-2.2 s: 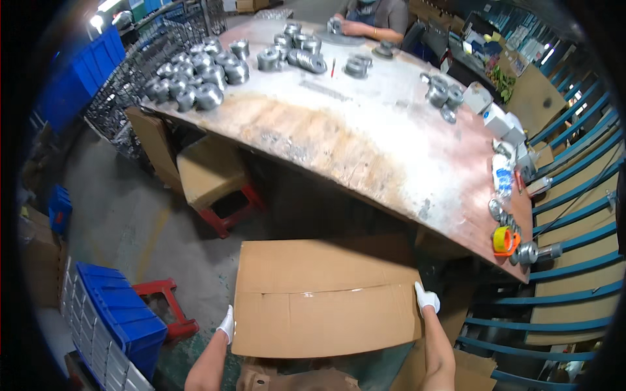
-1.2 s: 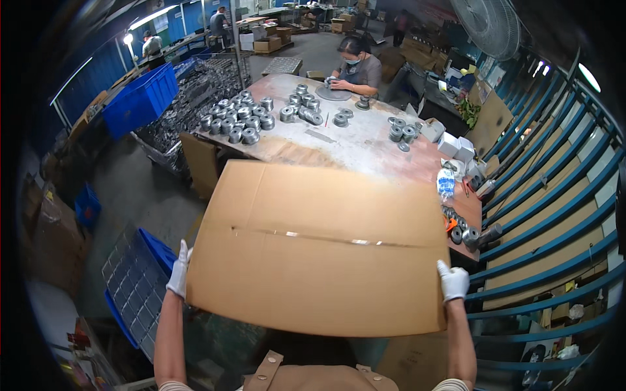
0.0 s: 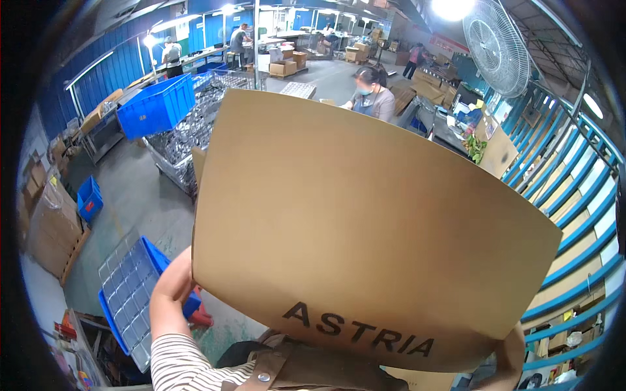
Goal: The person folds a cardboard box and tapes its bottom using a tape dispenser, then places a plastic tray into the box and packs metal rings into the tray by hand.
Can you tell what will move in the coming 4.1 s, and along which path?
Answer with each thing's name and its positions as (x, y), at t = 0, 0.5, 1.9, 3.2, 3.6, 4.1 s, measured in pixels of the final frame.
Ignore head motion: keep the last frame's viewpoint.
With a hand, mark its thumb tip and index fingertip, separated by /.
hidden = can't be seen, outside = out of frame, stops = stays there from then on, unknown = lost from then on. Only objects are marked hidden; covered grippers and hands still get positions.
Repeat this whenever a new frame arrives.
large cardboard box: (362, 235) (388, 185) (377, 177) (381, 173) (381, 167) (383, 167)
left hand: (263, 218)/(271, 201) (330, 156)/(333, 151) (331, 143)/(329, 142) (347, 135)/(347, 135) (348, 144)/(349, 127) (331, 182)/(333, 183)
right hand: (518, 307)/(511, 300) (488, 210)/(486, 209) (365, 190)/(377, 198) (357, 218)/(356, 206) (371, 203)/(372, 196) (366, 206)/(366, 197)

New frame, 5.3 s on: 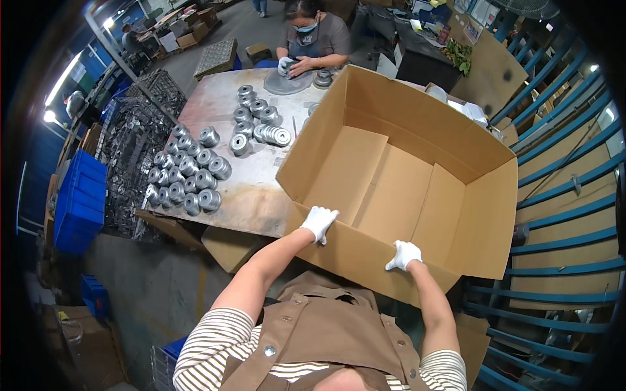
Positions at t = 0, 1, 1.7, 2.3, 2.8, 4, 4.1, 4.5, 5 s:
large cardboard box: (396, 186) (401, 188) (385, 187) (385, 192) (383, 188) (374, 189) (377, 191) (367, 188) (367, 188)
single metal ring: hidden hidden hidden hidden hidden (457, 204) (457, 204) (457, 204) (444, 201)
bunch of metal rings: hidden hidden hidden hidden (481, 219) (481, 219) (481, 219) (481, 219) (464, 215)
left hand: (324, 242)/(335, 212) (344, 201)/(338, 163) (253, 176)/(255, 171) (284, 196)/(285, 178) (315, 206)/(319, 176) (351, 219)/(352, 196) (384, 237)/(386, 217) (493, 269)/(491, 263) (443, 204)/(426, 196)
right hand: (387, 268)/(396, 246) (397, 278)/(394, 263) (395, 277)/(391, 261) (417, 249)/(422, 222) (433, 223)/(445, 216) (479, 232)/(480, 229) (482, 243)/(483, 242) (485, 229)/(487, 225) (476, 215)/(477, 214)

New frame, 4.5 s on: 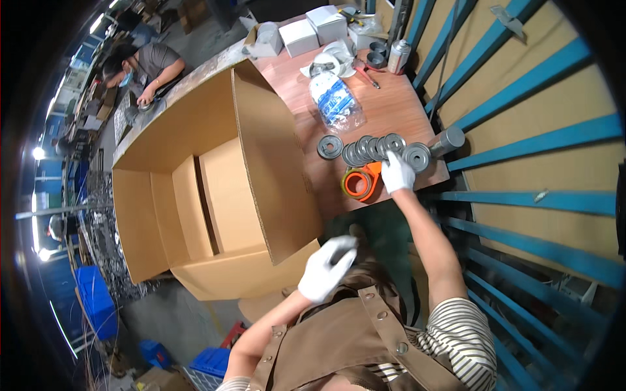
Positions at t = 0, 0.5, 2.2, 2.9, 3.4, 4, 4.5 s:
orange tape dispenser: (361, 182) (361, 182) (361, 182) (373, 161) (382, 126) (363, 90) (363, 90)
bunch of metal rings: (373, 149) (359, 150) (386, 126) (386, 127) (419, 103) (383, 167) (403, 173)
left hand: (351, 251)/(350, 240) (322, 151)/(298, 153) (366, 138)/(365, 136) (383, 179)/(374, 172) (376, 140)/(375, 139) (359, 152)/(374, 158) (400, 180)/(381, 172)
right hand: (386, 162)/(389, 153) (379, 142)/(382, 139) (378, 128)/(389, 119) (383, 133)/(395, 121) (415, 110)/(433, 101) (378, 180)/(395, 164) (401, 186)/(416, 177)

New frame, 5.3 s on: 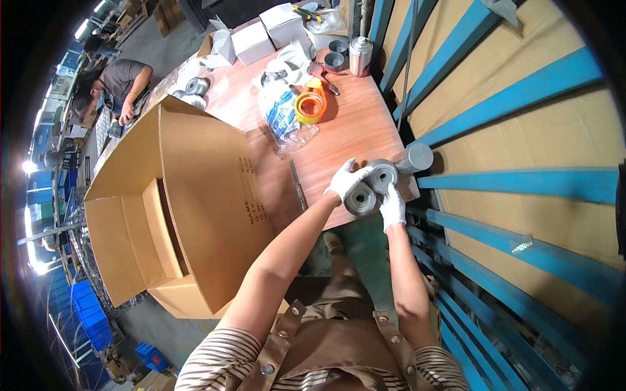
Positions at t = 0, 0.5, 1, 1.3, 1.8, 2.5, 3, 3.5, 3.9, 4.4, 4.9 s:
large cardboard box: (181, 207) (181, 207) (181, 207) (181, 207) (181, 207) (181, 207) (181, 207) (181, 207) (187, 222) (194, 223) (196, 216)
bunch of metal rings: (360, 198) (360, 198) (360, 198) (360, 198) (360, 198) (375, 197) (399, 170) stops
stack of metal rings: (381, 176) (369, 154) (366, 152) (372, 157) (380, 156) (386, 143) stops
bottle with grey lid: (414, 158) (414, 158) (413, 148) (381, 72) (373, 70) (373, 70) (373, 70) (373, 70) (373, 70) (373, 70) hidden
flat metal file: (298, 186) (298, 186) (298, 186) (298, 186) (298, 186) (298, 186) (298, 186) (311, 175) (338, 122) hidden hidden
left hand: (368, 172)/(354, 162) (368, 154)/(365, 144) (363, 150)/(356, 143) (367, 154)/(357, 147) (373, 153)/(361, 147) (373, 193)/(357, 185) (385, 169)/(371, 169) (315, 264)/(316, 256) (261, 301)/(265, 301) (210, 272)/(212, 288) (234, 279)/(234, 268)
right hand: (391, 184)/(388, 184) (374, 166)/(377, 165) (390, 140)/(418, 136) (362, 75)/(388, 72) (392, 155)/(401, 144) (380, 200)/(390, 199) (411, 175)/(415, 177) (309, 191)/(318, 188) (297, 137)/(313, 120) (223, 198)/(231, 193) (215, 211)/(191, 188)

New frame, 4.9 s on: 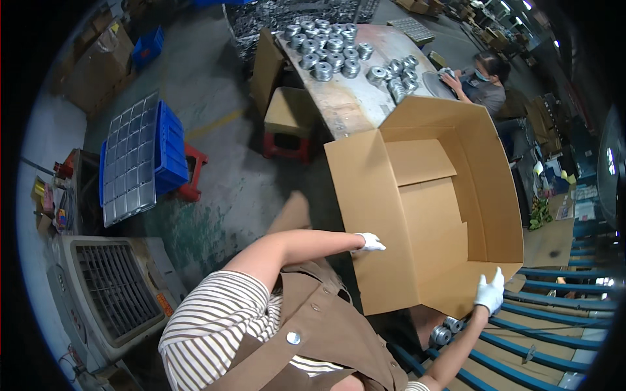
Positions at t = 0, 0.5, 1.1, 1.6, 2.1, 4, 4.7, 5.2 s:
large cardboard box: (430, 210) (437, 214) (430, 194) (429, 182) (428, 200) stops
clear plastic tray: (130, 159) (130, 159) (130, 159) (130, 159) (137, 144) (144, 121) (142, 128) (145, 120)
clear plastic tray: hidden hidden hidden hidden (135, 118) (146, 103) (144, 107) (147, 101)
left hand: (385, 249)/(375, 235) (257, 183)/(256, 190) (259, 151)/(257, 157) (264, 120)/(261, 125) (174, 88)/(167, 89) (175, 93)/(172, 92) (149, 102)/(145, 101) (156, 104)/(150, 105)
right hand: (480, 277)/(496, 268) (384, 200)/(397, 188) (375, 209)/(382, 202) (384, 203)/(402, 191) (321, 118)/(327, 101) (271, 118)/(275, 121) (285, 124)/(288, 127) (288, 134)/(289, 137)

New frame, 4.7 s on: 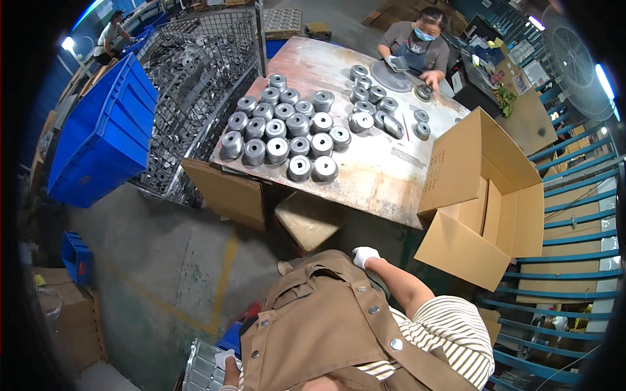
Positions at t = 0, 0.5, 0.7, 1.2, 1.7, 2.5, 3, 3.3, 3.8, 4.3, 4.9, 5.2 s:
clear plastic tray: (208, 367) (203, 360) (213, 374) (170, 357) (330, 253) (340, 258) (344, 251) (339, 250) (333, 240) (331, 241) (268, 295) (278, 301)
clear plastic tray: (208, 369) (203, 364) (215, 379) (198, 371) (376, 270) (368, 290) (368, 283) (361, 280) (356, 269) (343, 266) outside hidden
left hand: (204, 362)/(197, 364) (215, 357)/(209, 362) (212, 378)/(208, 381) outside (365, 312)/(365, 310) (377, 308)/(364, 303) (385, 304)/(373, 297) (376, 299)/(366, 293) (364, 295)/(356, 290) (351, 290)/(345, 287) unknown
right hand: (355, 259)/(353, 254) (360, 260)/(359, 259) (361, 256)/(359, 254) (333, 259)/(323, 253) (386, 225)/(362, 245) (376, 289)/(372, 282) (375, 286)/(375, 273) (368, 283)/(368, 269) (359, 278)/(359, 267) (350, 277)/(351, 262) (358, 214)/(354, 208) (338, 220)/(330, 214)

